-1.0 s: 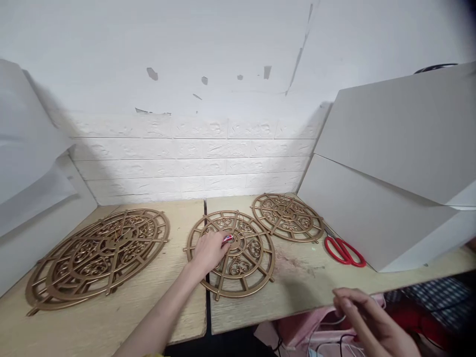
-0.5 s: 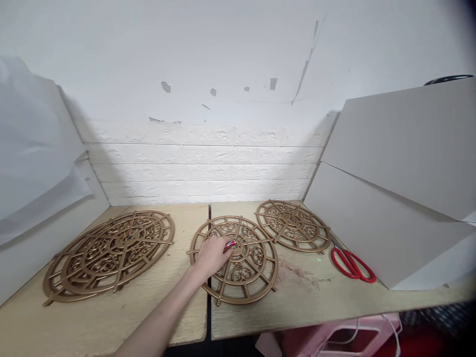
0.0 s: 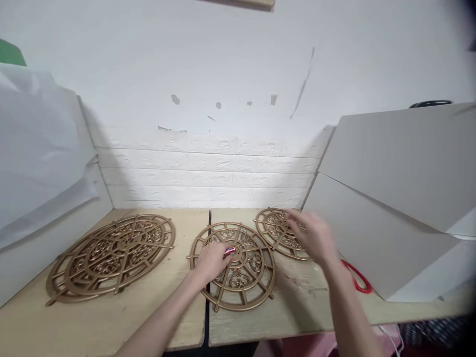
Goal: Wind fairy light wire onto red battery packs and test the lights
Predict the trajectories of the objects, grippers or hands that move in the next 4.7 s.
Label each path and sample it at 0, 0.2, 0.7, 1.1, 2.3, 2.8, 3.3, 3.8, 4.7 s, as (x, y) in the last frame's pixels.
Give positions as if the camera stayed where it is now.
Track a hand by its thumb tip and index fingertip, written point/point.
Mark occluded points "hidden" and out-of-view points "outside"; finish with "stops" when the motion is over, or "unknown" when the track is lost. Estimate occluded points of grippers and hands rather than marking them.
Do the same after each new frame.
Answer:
red battery pack: (229, 252) (230, 250) (227, 251) (229, 252) (228, 251) (226, 246) (219, 236) (219, 237) (222, 238)
left hand: (229, 256)/(230, 256) (230, 255)/(232, 255) (230, 254)/(228, 256) (231, 255)/(228, 257) (231, 255)/(229, 257) (228, 251)/(227, 253) (228, 241)/(227, 238) (228, 237)/(226, 238) (231, 243)/(228, 241)
right hand: (293, 239)/(289, 230) (269, 230)/(264, 227) (252, 222)/(249, 222) (251, 220)/(251, 222) unknown

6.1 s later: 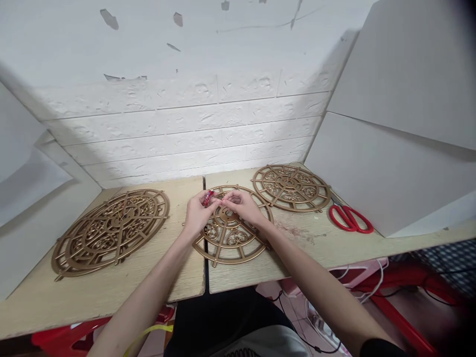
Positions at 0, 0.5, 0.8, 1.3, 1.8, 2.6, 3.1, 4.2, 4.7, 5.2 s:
red battery pack: (207, 198) (216, 201) (216, 200) (218, 203) (218, 204) (219, 204) (220, 203) (209, 222) (212, 220) (213, 217)
thin fairy light wire: (222, 202) (223, 200) (223, 201) (223, 203) (222, 204) (224, 203) (224, 202) (224, 202) (219, 215) (220, 221)
left hand: (222, 200)/(218, 194) (219, 201)/(221, 200) (220, 203)/(222, 200) (220, 206)/(225, 199) (220, 207)/(223, 204) (220, 208)/(226, 196) (221, 207)/(226, 200) (214, 206)/(214, 201) (216, 202)/(212, 199) (214, 201)/(211, 199)
right hand: (221, 202)/(223, 203) (222, 201)/(223, 201) (223, 200)/(222, 200) (224, 202)/(221, 202) (223, 204)/(221, 205) (223, 202)/(221, 201) (224, 202)/(221, 202) (228, 204)/(224, 203) (225, 219)/(220, 219) (221, 223)/(219, 223)

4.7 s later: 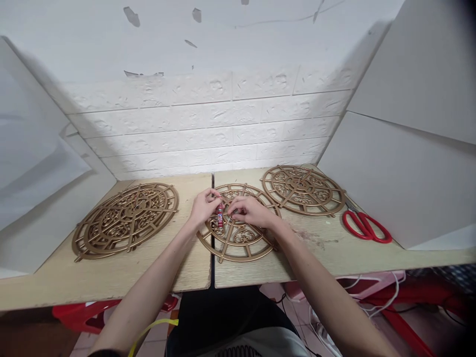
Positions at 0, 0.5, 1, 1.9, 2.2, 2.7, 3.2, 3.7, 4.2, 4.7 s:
thin fairy light wire: (227, 212) (227, 217) (228, 220) (223, 221) (223, 218) (227, 208) (230, 202) stops
left hand: (225, 199)/(221, 196) (223, 198)/(220, 196) (223, 198)/(220, 196) (223, 196)/(218, 195) (222, 195)/(217, 194) (229, 197)/(225, 194) (229, 205)/(231, 195) (229, 205)/(233, 194) (230, 206)/(232, 197) (231, 205)/(232, 199)
right hand: (233, 217)/(228, 216) (229, 220)/(227, 220) (228, 225)/(227, 225) (226, 224)/(227, 220) (225, 225)/(223, 219) (228, 209)/(225, 205) (231, 200)/(229, 196) (230, 203)/(228, 206) stops

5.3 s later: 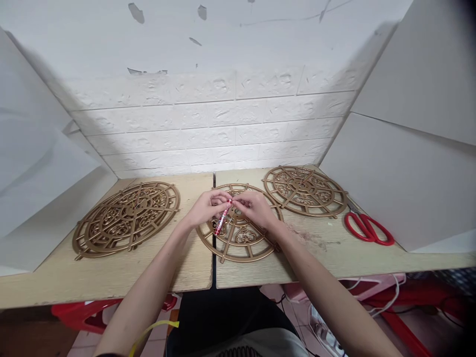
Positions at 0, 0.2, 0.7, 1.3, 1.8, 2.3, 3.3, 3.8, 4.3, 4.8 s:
red battery pack: (223, 217) (222, 216) (223, 215) (225, 215) (226, 214) (226, 213) (226, 212) (220, 206) (221, 188) (229, 197)
thin fairy light wire: (234, 200) (232, 199) (230, 218) (232, 219) (234, 221) (232, 222) (229, 220) (240, 197) (239, 207) (241, 205)
left hand: (233, 205)/(233, 200) (231, 201)/(228, 198) (229, 199)/(225, 198) (228, 199)/(225, 199) (227, 198)/(224, 198) (227, 198)/(223, 198) (224, 197)/(222, 197) (222, 189)/(217, 186) (220, 189)/(228, 190) (240, 209)/(238, 209)
right hand: (234, 201)/(230, 202) (236, 202)/(232, 200) (232, 223)/(230, 224) (235, 223)/(234, 225) (236, 224)/(233, 225) (233, 225)/(234, 225) (231, 223)/(229, 219) (248, 196)/(242, 197) (242, 207)/(241, 206) (241, 206)/(243, 207)

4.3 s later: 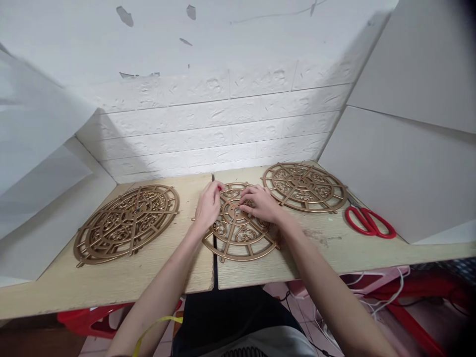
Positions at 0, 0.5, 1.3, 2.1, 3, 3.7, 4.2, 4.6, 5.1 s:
red battery pack: (219, 188) (228, 197) (229, 195) (220, 188) (233, 204) (232, 206) (233, 207) (228, 202) (223, 197)
thin fairy light wire: (238, 206) (240, 204) (243, 184) (250, 179) (240, 188) (240, 189) (241, 190) (236, 187) (229, 183)
left hand: (218, 189)/(226, 189) (240, 208)/(238, 208) (244, 203)/(243, 205) (232, 192)/(240, 189) (238, 193)/(230, 181) (240, 196)/(236, 186) (240, 196)/(235, 189) (230, 189)/(224, 187) (216, 182)/(209, 184)
right hand: (241, 207)/(240, 206) (240, 205)/(242, 206) (247, 190)/(246, 186) (251, 183)/(252, 181) (242, 189)/(244, 192) (241, 192)/(244, 195) (242, 191)/(245, 195) (257, 176)/(247, 193) (244, 194)/(245, 189)

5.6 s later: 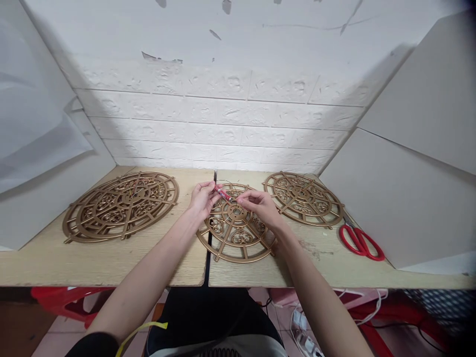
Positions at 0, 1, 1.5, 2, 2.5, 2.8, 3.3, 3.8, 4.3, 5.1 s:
red battery pack: (223, 193) (223, 194) (224, 195) (224, 196) (219, 185) (226, 188) (234, 198) (232, 193) stops
thin fairy light wire: (234, 193) (233, 199) (233, 199) (232, 194) (236, 202) (238, 206) (243, 204) (245, 205) (244, 191) (247, 189)
left hand: (216, 183)/(212, 183) (215, 186)/(215, 184) (215, 186)/(213, 185) (216, 185)/(209, 184) (219, 187)/(225, 180) (228, 199)/(238, 203) (243, 211)/(244, 212) (245, 205)/(246, 206) (245, 201)/(243, 206) (245, 205)/(244, 210)
right hand: (238, 201)/(237, 201) (234, 200)/(235, 203) (235, 201)/(234, 202) (234, 203)/(232, 202) (263, 189)/(259, 186) (248, 207)/(243, 209) (245, 204)/(246, 208) (311, 173)/(290, 175) (245, 199)/(242, 196) (249, 192)/(246, 192)

